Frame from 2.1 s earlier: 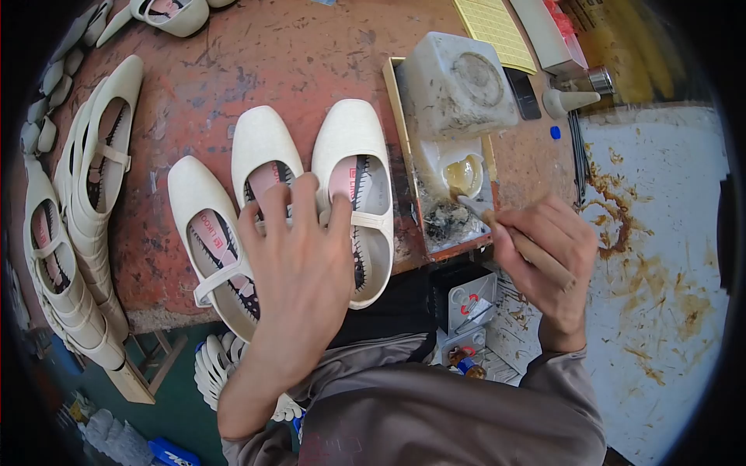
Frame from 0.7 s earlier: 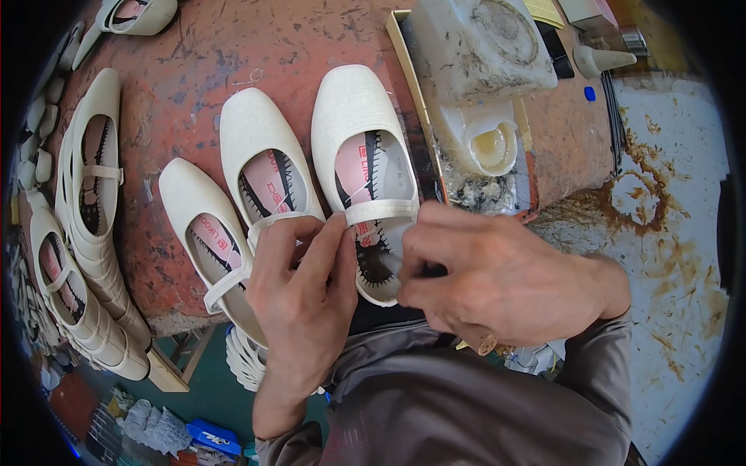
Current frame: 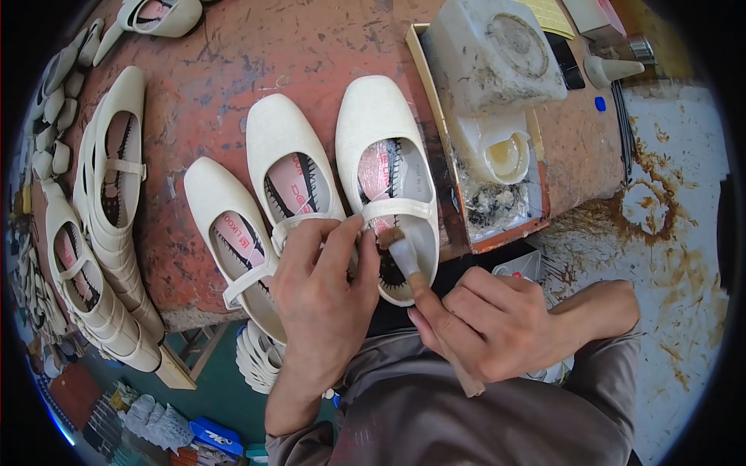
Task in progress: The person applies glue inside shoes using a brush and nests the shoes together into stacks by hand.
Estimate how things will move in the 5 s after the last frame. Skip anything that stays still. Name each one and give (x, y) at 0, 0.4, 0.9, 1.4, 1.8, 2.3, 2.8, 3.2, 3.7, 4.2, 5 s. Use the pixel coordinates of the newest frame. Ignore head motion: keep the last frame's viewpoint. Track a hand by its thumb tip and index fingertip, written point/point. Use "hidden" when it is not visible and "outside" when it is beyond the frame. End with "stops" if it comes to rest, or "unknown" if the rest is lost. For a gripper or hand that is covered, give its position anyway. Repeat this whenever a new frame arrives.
wooden-handled glue brush: (429, 305) (492, 323) (580, 231) (584, 213) (351, 310) (375, 336) (324, 218) (305, 236) (582, 197) (566, 260) (283, 333)
cream strap shoe: (294, 189) (303, 201) (309, 207) (306, 210) (305, 209) (308, 205) (309, 203) (299, 202) (305, 199) stops
cream strap shoe: (233, 247) (233, 247) (233, 247) (233, 247) (233, 247) (233, 247) (233, 247) (233, 247) (248, 249) (257, 244) (242, 253)
left hand: (363, 240)/(356, 221) (301, 247)/(307, 206) (285, 246)/(264, 223) (277, 253)/(263, 244) (274, 255)/(266, 240) (284, 250)/(270, 235) (289, 245)/(278, 231) (252, 255)/(248, 229) (251, 286)/(236, 263) (235, 274)/(213, 257) (239, 291)/(227, 285)
right hand: (440, 320)/(427, 279) (477, 311)/(483, 294) (569, 218)/(575, 216) (581, 205)/(586, 198) (362, 316)/(343, 299) (369, 314)/(329, 304) (359, 258)/(329, 225) (350, 286)/(314, 243) (566, 188)/(565, 180) (560, 242)/(563, 237) (278, 322)/(245, 307)

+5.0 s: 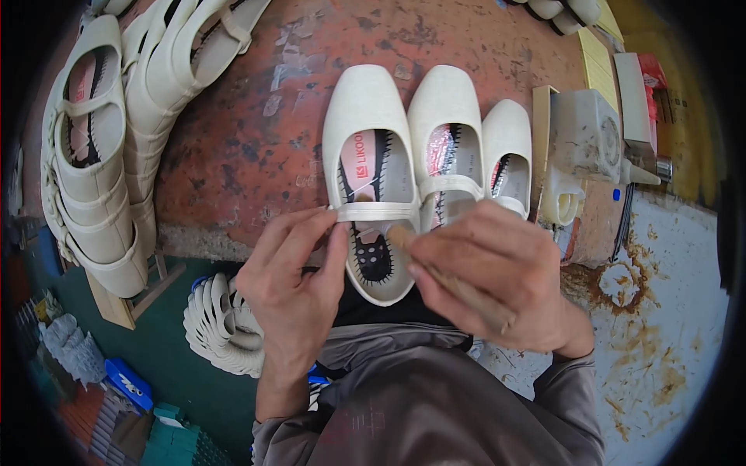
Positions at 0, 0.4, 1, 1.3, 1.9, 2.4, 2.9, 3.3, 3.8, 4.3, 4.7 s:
wooden-handled glue brush: (449, 280) (425, 285) (412, 289) (374, 211) (625, 252) (662, 205) (658, 125) (634, 92) (673, 163) (666, 256) (624, 287)
cream strap shoe: (506, 169) (506, 169) (506, 169) (506, 169) (496, 188) hidden hidden hidden hidden hidden hidden
cream strap shoe: (91, 111) (91, 111) (91, 111) (91, 111) (91, 111) (91, 111) (91, 111) (91, 111) (91, 111) (98, 89) (407, 150)
cream strap shoe: hidden hidden hidden hidden hidden hidden hidden hidden hidden (78, 117) (372, 88)
cream strap shoe: hidden hidden hidden hidden hidden hidden hidden hidden hidden (60, 152) (327, 75)
cream strap shoe: hidden hidden hidden hidden hidden hidden hidden hidden hidden (47, 191) (260, 70)
left hand: (336, 228)/(330, 214) (347, 226)/(341, 209) (355, 226)/(346, 209) (336, 222)/(328, 209) (475, 297)/(473, 270) unknown
right hand: (425, 270)/(412, 241) (433, 299)/(405, 281) (426, 303)/(414, 265) (381, 243)/(368, 203) (638, 276)/(636, 251) (676, 237)/(672, 212) (676, 136)/(667, 127) (652, 103)/(645, 98) (691, 187)/(682, 164) (674, 280)/(673, 253) (632, 299)/(627, 281)

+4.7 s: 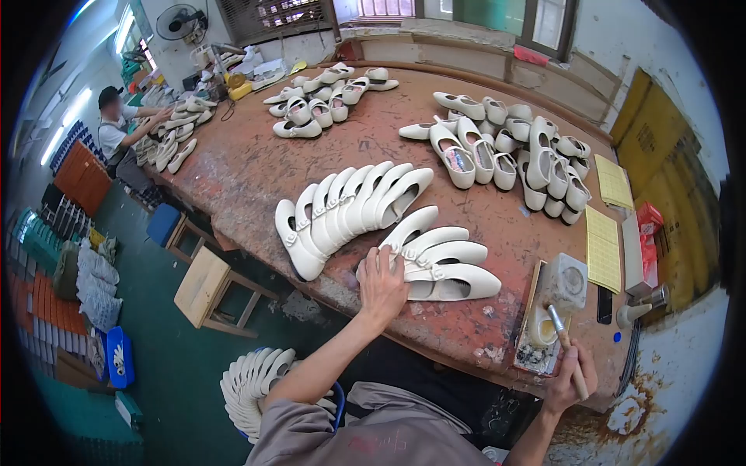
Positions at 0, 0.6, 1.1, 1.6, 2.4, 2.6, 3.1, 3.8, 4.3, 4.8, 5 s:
wooden-handled glue brush: (567, 346) (547, 309) (499, 307) (515, 328) (558, 336) (564, 343) (569, 341) (520, 338) (514, 334) (508, 337) (506, 327)
cream strap shoe: (452, 283) (500, 267) (495, 292) (498, 310) (502, 311) stops
cream strap shoe: (445, 256) (472, 256) (478, 275) (472, 258) (464, 284) stops
cream strap shoe: (429, 245) (437, 259) (456, 267) (440, 241) (427, 251) stops
left hand: (399, 276)/(395, 259) (488, 266)/(480, 259) (429, 300)/(463, 274) (449, 279)/(462, 255) (499, 322)/(509, 314) (497, 318)/(503, 310) (494, 318)/(492, 304) stops
right hand: (574, 351)/(571, 344) (545, 315)/(550, 293) (465, 321)/(488, 300) (495, 348)/(503, 332) (559, 336)/(560, 335) (562, 338)/(564, 336) (557, 343)/(559, 341) (513, 340)/(518, 324) (512, 346)/(513, 330) (505, 350)/(512, 332) (501, 344)/(509, 322)

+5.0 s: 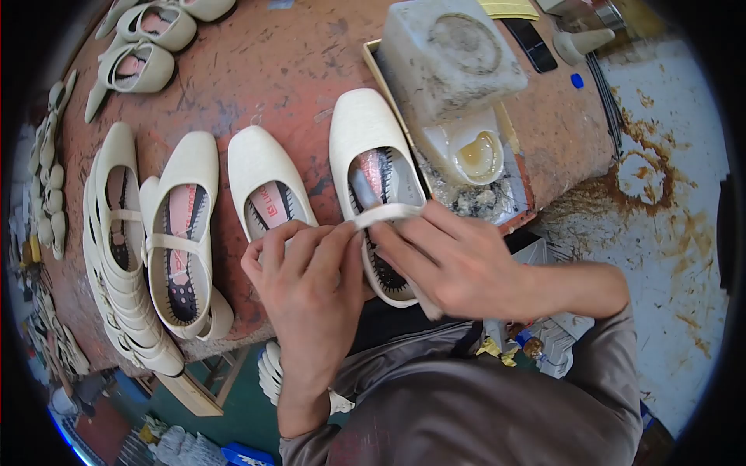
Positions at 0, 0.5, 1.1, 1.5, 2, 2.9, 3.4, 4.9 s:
wooden-handled glue brush: (394, 239) (531, 183) (542, 244) (357, 344) (346, 324) (306, 264) (570, 253) (268, 354)
cream strap shoe: (270, 204) (293, 224) (304, 225) (302, 227) (303, 225) (293, 228) (291, 223) (291, 223)
cream strap shoe: (183, 233) (183, 233) (183, 233) (183, 233) (183, 233) (183, 233) (243, 246) (258, 259)
left hand: (348, 245)/(344, 228) (301, 261)/(295, 234) (285, 272)/(259, 260) (280, 281)/(267, 272) (288, 277)/(271, 267) (272, 299)/(253, 284) (294, 326)/(283, 324) (238, 312)/(219, 307)
right hand: (411, 268)/(391, 232) (534, 185)/(536, 181) (540, 225)/(543, 218) (370, 354)/(354, 337) (357, 331)/(317, 321) (344, 293)/(309, 260) (581, 250)/(584, 236) (276, 352)/(245, 339)

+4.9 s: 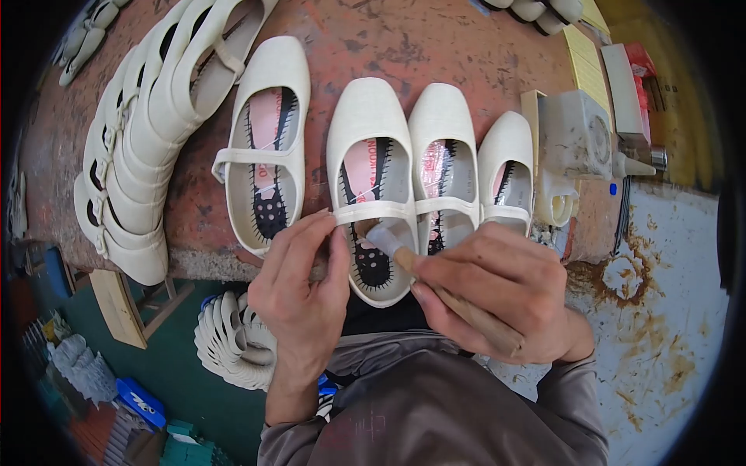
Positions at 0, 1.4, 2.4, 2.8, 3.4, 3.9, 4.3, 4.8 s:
wooden-handled glue brush: (437, 289) (379, 223) (605, 264) (605, 274) (337, 316) (324, 294) (307, 207) (290, 247)
cream strap shoe: (266, 146) (266, 146) (297, 207) (297, 208) (294, 211) (287, 211) stops
left hand: (336, 235)/(327, 218) (345, 233)/(335, 217) (283, 225)/(267, 217) (268, 243)/(252, 236) (265, 254)/(254, 246) (270, 254)/(256, 241) (278, 249)/(264, 238) (261, 246)/(252, 240)
right hand: (431, 290)/(422, 262) (393, 256)/(376, 217) (606, 257)/(607, 254) (598, 258)/(603, 254) (344, 325)/(324, 305) (339, 310)/(303, 296) (328, 237)/(305, 213) (326, 286)/(289, 240)

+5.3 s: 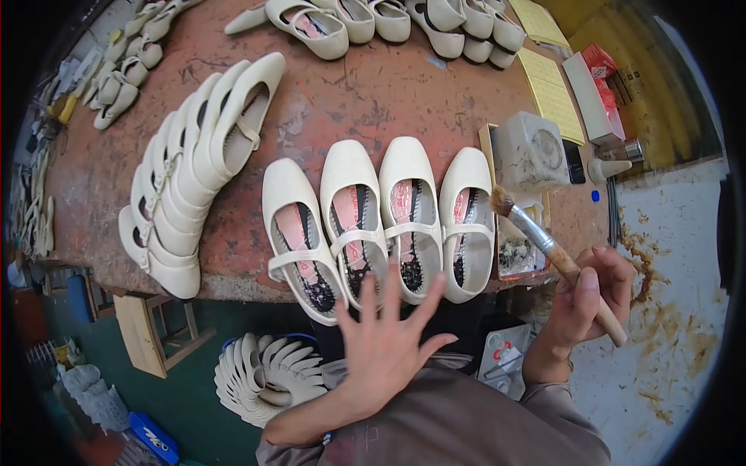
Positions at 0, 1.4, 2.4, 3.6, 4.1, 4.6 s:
wooden-handled glue brush: (559, 261) (582, 239) (467, 244) (572, 252) (568, 254) (490, 248)
cream strap shoe: (248, 116) (253, 104) (425, 206) (438, 209) stops
cream strap shoe: hidden (229, 98) (352, 197) stops
cream strap shoe: hidden (188, 117) (287, 191) (319, 234) stops
left hand: (446, 338)/(440, 277) (222, 143)/(197, 131) (329, 240)/(302, 207) (435, 231)/(436, 211) (429, 233)/(427, 219) (429, 232)/(429, 218)
right hand: (590, 275)/(598, 246) (612, 255)/(608, 235) (448, 282)/(457, 251) (571, 247)/(572, 246) (569, 247)/(570, 243) (477, 257)/(474, 238)

